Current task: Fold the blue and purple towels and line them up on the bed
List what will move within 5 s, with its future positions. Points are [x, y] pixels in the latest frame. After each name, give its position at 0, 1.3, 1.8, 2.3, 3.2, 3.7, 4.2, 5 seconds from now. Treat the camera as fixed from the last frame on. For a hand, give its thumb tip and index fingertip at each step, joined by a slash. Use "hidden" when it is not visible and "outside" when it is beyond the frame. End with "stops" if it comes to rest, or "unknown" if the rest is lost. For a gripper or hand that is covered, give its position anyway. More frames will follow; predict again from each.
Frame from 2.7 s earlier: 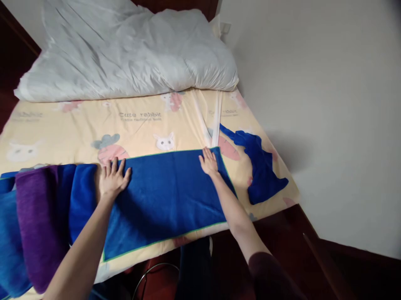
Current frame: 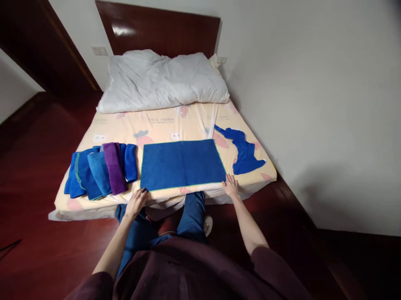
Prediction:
blue towel with green trim: [182, 164] [182, 164] [182, 164] [184, 162] [184, 162] [188, 159] [195, 147] [177, 143]
left hand: [146, 197]/[149, 191] [181, 190]/[182, 191] unknown
right hand: [224, 180]/[226, 175] [183, 195]/[184, 183] [184, 195]/[185, 185] [184, 192]/[186, 185] [185, 191]/[187, 184] [197, 184]/[198, 178] [227, 159]/[229, 156] [234, 126]/[238, 122]

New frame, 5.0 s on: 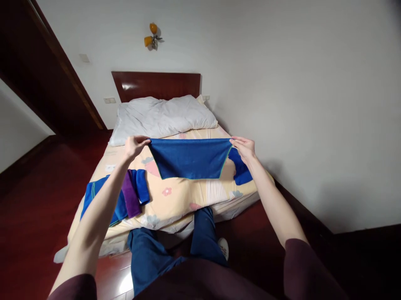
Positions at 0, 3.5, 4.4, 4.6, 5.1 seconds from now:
blue towel with green trim: [190, 157] [184, 191] [184, 193] [184, 194] [184, 197]
right hand: [229, 140]/[231, 138] [215, 199]/[215, 201] [210, 194]/[211, 195] [207, 184]/[208, 186] [203, 172]/[204, 175]

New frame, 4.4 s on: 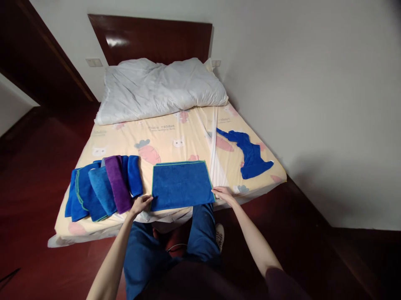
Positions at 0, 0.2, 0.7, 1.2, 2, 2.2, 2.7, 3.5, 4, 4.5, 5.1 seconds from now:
blue towel with green trim: [182, 184] [181, 185] [182, 187] [182, 186] [183, 182] [182, 177] [181, 176] stops
left hand: [154, 197]/[153, 199] [155, 182]/[155, 184] [157, 162]/[157, 164] [156, 160]/[155, 161] [156, 160]/[156, 161] [155, 157]/[154, 157] [170, 162]/[167, 155] [182, 182]/[179, 173] [168, 192]/[163, 182] [163, 208]/[160, 197] [153, 198]/[153, 200]
right hand: [212, 190]/[212, 189] [208, 177]/[209, 178] [204, 161]/[205, 164] [206, 159]/[206, 161] [201, 154]/[205, 158] [201, 151]/[202, 153] [186, 160]/[186, 154] [188, 178]/[188, 169] [205, 182]/[207, 173] [206, 191]/[207, 183] [212, 185]/[214, 185]

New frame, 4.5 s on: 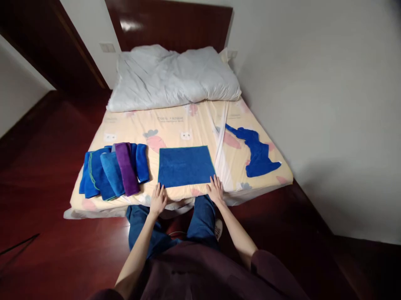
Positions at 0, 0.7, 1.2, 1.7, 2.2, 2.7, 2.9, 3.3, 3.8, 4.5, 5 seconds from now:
blue towel with green trim: [185, 166] [185, 166] [184, 165] [184, 171] [184, 171] [185, 173] [185, 174] [185, 173] stops
left hand: [166, 195]/[164, 185] [157, 185]/[157, 187] [155, 184]/[154, 183] [158, 194]/[157, 189] [155, 194]/[160, 188] [153, 199]/[159, 192] [155, 195]/[160, 190] [156, 193]/[159, 189] [156, 189]/[155, 192] [157, 187]/[156, 189] [171, 197]/[172, 187]
right hand: [208, 184]/[210, 176] [215, 179]/[216, 179] [214, 177]/[215, 177] [213, 190]/[211, 183] [216, 188]/[211, 182] [219, 190]/[213, 185] [217, 191]/[211, 185] [217, 189]/[212, 184] [214, 181]/[216, 185] [213, 179]/[213, 180] [201, 189]/[198, 181]

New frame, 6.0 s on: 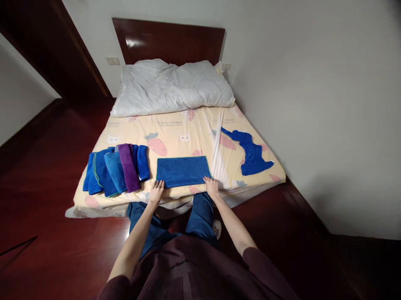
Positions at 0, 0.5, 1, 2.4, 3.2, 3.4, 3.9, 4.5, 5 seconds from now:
blue towel with green trim: [183, 171] [182, 179] [183, 180] [182, 177] [182, 177] [182, 176] [182, 176] [182, 176] [183, 180]
left hand: [160, 188]/[166, 181] [154, 199]/[161, 190] [152, 197]/[156, 191] [155, 187]/[154, 188] [155, 186]/[152, 185] [160, 192]/[161, 186] [159, 193]/[162, 183] [156, 192]/[162, 183] [153, 197]/[160, 187]
right hand: [207, 182]/[201, 178] [211, 190]/[205, 184] [212, 189]/[208, 184] [210, 181]/[212, 185] [211, 180]/[212, 178] [210, 184]/[208, 179] [209, 186]/[204, 179] [210, 186]/[204, 181] [213, 188]/[207, 181]

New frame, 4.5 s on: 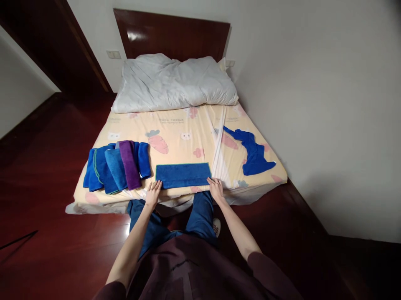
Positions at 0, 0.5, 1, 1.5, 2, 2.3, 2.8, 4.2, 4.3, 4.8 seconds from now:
left hand: [156, 191]/[163, 181] [154, 195]/[161, 185] [155, 190]/[159, 184] [156, 184]/[154, 182] [156, 184]/[155, 182] [156, 187]/[156, 181] [156, 190]/[162, 181] [155, 186]/[154, 183] [155, 185]/[154, 183] [158, 184]/[156, 178]
right hand: [211, 185]/[205, 180] [214, 188]/[208, 180] [212, 183]/[209, 180] [210, 178]/[211, 178] [210, 177]/[211, 176] [212, 179]/[211, 175] [211, 184]/[207, 176] [212, 179]/[211, 181] [211, 179]/[210, 180] [210, 179]/[209, 172]

